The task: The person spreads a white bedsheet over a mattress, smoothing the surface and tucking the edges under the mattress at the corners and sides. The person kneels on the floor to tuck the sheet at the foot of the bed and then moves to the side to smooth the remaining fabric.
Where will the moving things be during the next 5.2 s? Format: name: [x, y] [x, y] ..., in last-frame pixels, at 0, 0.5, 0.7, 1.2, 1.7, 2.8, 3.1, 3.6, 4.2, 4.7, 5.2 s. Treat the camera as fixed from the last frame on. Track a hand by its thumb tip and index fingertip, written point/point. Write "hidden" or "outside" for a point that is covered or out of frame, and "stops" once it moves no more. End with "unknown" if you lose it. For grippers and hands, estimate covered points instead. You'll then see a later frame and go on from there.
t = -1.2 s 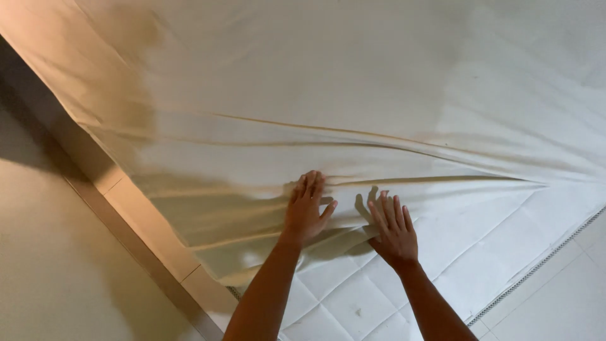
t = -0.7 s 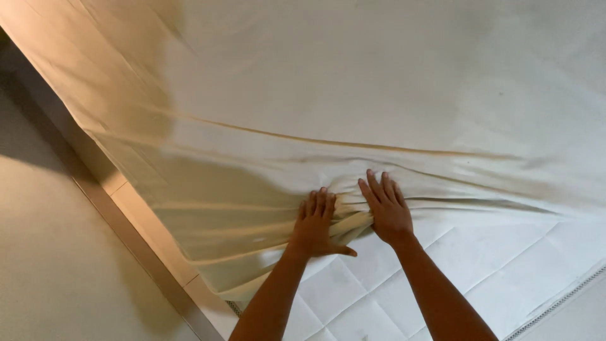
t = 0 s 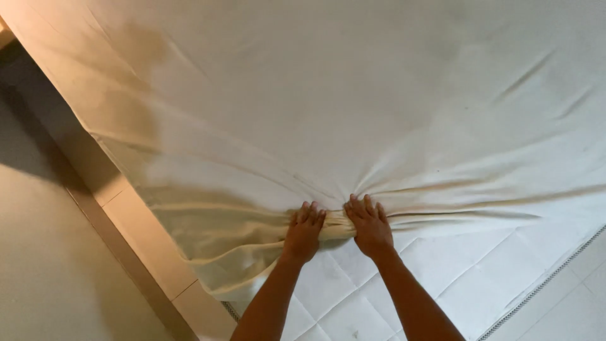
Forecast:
white bedsheet: [333, 109] [334, 124] [329, 122] [323, 122] [340, 111] [340, 115] [346, 119] [347, 117] [373, 112] [328, 141] [329, 145]
left hand: [315, 230]/[324, 209] [314, 245]/[323, 220] [330, 261]/[323, 224] [315, 224]/[319, 192] [320, 216]/[321, 185] [320, 221]/[323, 196] [322, 218]/[326, 196] [327, 206]/[330, 183] [327, 215]/[328, 184] [324, 277]/[324, 253] [325, 280]/[324, 258]
right hand: [360, 227]/[346, 204] [363, 239]/[350, 213] [365, 237]/[348, 210] [359, 206]/[356, 164] [358, 210]/[361, 183] [349, 209]/[354, 180] [342, 220]/[351, 189] [340, 220]/[340, 183] [346, 212]/[336, 185] [342, 285]/[332, 250] [348, 292]/[334, 257]

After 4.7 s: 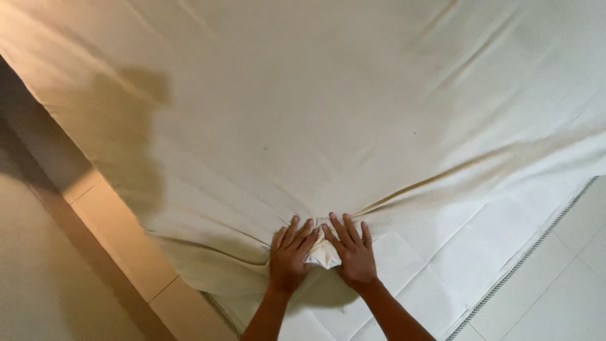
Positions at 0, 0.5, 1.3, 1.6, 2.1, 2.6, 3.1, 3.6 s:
white bedsheet: [312, 110] [314, 114] [316, 111] [317, 115] [311, 119] [318, 121] [323, 116] [320, 115]
left hand: [318, 253]/[317, 228] [320, 255]/[318, 233] [328, 256]/[322, 232] [326, 253]/[320, 232] [316, 262]/[319, 231] [316, 212]/[295, 191] [330, 215]/[316, 186] [333, 218]/[318, 190]
right hand: [339, 259]/[325, 224] [346, 267]/[328, 231] [337, 265]/[332, 229] [339, 263]/[332, 229] [344, 260]/[331, 225] [360, 215]/[377, 192] [349, 217]/[355, 182] [386, 200]/[381, 161]

